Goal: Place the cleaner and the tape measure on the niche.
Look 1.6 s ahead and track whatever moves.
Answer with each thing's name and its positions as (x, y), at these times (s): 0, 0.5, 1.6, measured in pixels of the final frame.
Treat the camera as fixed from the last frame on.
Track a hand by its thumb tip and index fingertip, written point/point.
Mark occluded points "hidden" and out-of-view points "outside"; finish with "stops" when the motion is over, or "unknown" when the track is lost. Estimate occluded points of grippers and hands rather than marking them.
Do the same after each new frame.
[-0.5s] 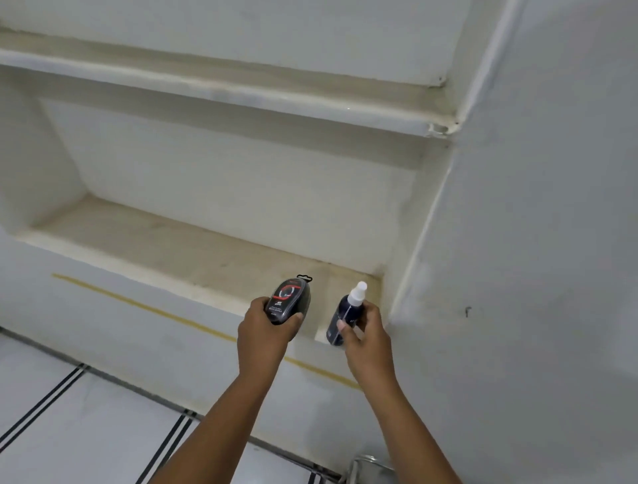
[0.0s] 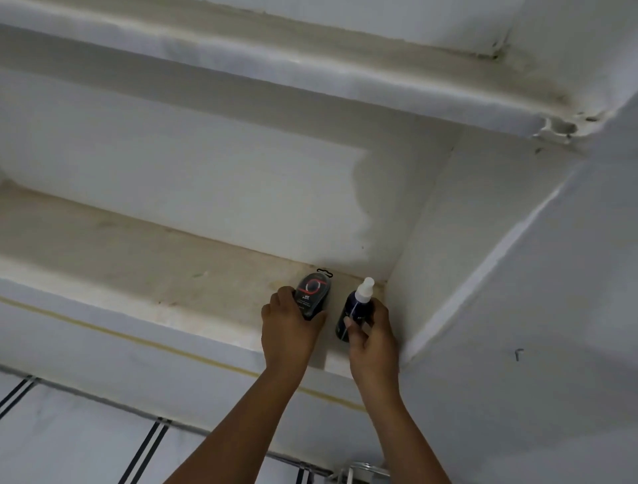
left hand: (324, 314)/(295, 300) (285, 330)/(293, 286) (304, 326)/(316, 284)
right hand: (351, 319)/(362, 297) (342, 333)/(357, 311) (354, 333)/(368, 313)

